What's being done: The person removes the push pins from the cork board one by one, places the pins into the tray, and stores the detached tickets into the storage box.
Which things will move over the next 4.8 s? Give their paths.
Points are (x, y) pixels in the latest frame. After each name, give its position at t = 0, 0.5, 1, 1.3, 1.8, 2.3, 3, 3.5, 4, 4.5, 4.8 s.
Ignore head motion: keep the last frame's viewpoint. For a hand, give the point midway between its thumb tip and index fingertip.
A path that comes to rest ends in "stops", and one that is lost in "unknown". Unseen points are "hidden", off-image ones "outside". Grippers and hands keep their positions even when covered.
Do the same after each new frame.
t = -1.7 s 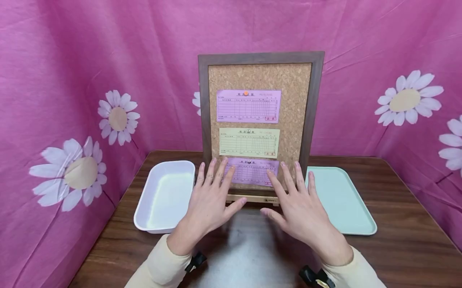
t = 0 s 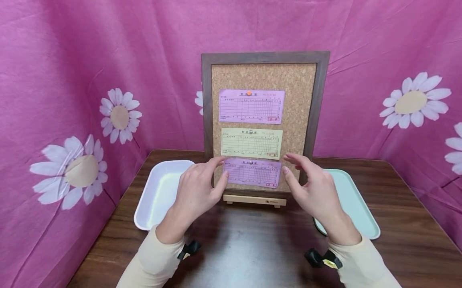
left hand: (230, 167) (227, 158) (222, 149) (218, 141) (213, 128) (214, 120) (214, 108) (217, 106) (219, 102) (224, 98) (225, 96)
right hand: (292, 163) (291, 154) (290, 147) (289, 144) (287, 139) (283, 131) (274, 121) (273, 115) (269, 110) (264, 104) (260, 100)

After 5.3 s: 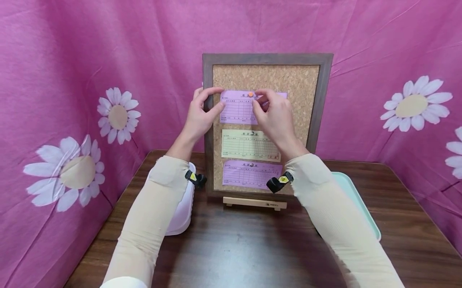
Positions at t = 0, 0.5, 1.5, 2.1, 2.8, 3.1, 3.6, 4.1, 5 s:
pink paper ticket: (251, 107) (250, 108) (251, 109) (249, 109) (249, 109) (251, 108) (249, 107) (239, 106) (212, 108)
left hand: (228, 95) (228, 95) (228, 95) (228, 96) (228, 95) (228, 95) (224, 94) (214, 96) (185, 98)
right hand: (260, 95) (258, 94) (258, 94) (257, 94) (259, 95) (261, 94) (269, 96) (274, 99) (297, 104)

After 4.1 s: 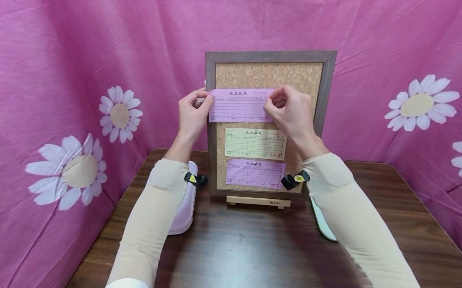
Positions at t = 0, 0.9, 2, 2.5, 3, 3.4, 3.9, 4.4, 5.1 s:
pink paper ticket: (241, 106) (214, 107) (197, 117) (188, 119) (179, 125) (175, 132) (172, 142) (168, 152) (166, 164)
orange push pin: hidden hidden (329, 123) (337, 129) (341, 135) (343, 141) (343, 151) (341, 158) (337, 167)
left hand: (216, 95) (187, 97) (170, 106) (161, 111) (153, 116) (149, 122) (148, 131) (145, 141) (145, 153)
right hand: (277, 98) (300, 103) (340, 119) (348, 127) (352, 134) (354, 141) (353, 151) (352, 160) (347, 169)

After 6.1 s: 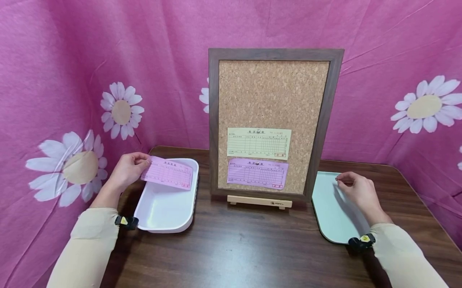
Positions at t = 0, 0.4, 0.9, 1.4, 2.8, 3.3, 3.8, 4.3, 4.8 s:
pink paper ticket: (168, 173) (169, 176) (174, 188) stops
orange push pin: (337, 180) (335, 183) (336, 185) (336, 190) stops
left hand: (152, 162) (155, 164) (158, 167) (154, 167) (155, 158) (166, 147) (177, 144) (188, 145) (200, 142)
right hand: (346, 182) (344, 185) (345, 186) (347, 187) (352, 180) (355, 162) (348, 151) (342, 149) (332, 148)

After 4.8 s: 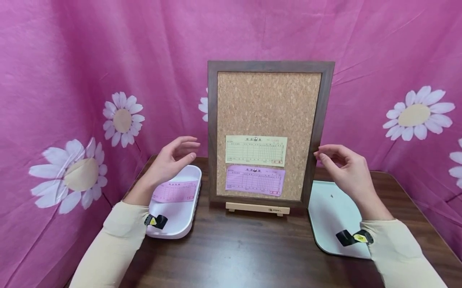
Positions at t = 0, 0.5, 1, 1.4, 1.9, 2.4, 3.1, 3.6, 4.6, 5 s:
left hand: (199, 149) (207, 147) (213, 145) (217, 145) (223, 145) (226, 144) (231, 146) stops
right hand: (327, 153) (315, 150) (298, 147) (288, 145) (284, 145) (277, 145) (270, 143) (264, 141) stops

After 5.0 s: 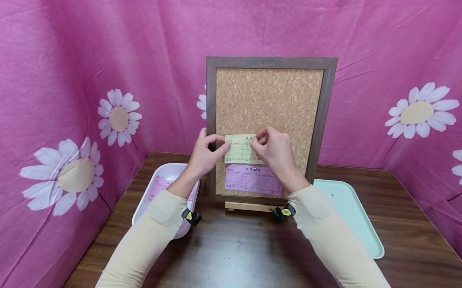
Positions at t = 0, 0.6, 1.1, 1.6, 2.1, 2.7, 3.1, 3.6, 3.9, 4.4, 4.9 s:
yellow paper ticket: (255, 150) (255, 150) (255, 150) (255, 149) (250, 149) (238, 146) (232, 143) (226, 142) (223, 143) (219, 141) (211, 143)
silver push pin: hidden hidden hidden hidden hidden (279, 145) (280, 144) (286, 143) (291, 143) (300, 144) (306, 147)
left hand: (232, 144) (233, 144) (233, 144) (233, 144) (226, 143) (214, 142) (208, 141) (202, 139) (198, 138) (193, 138) (185, 139)
right hand: (262, 138) (263, 140) (267, 141) (270, 142) (277, 144) (288, 144) (290, 143) (296, 143) (299, 143) (309, 145) (317, 147)

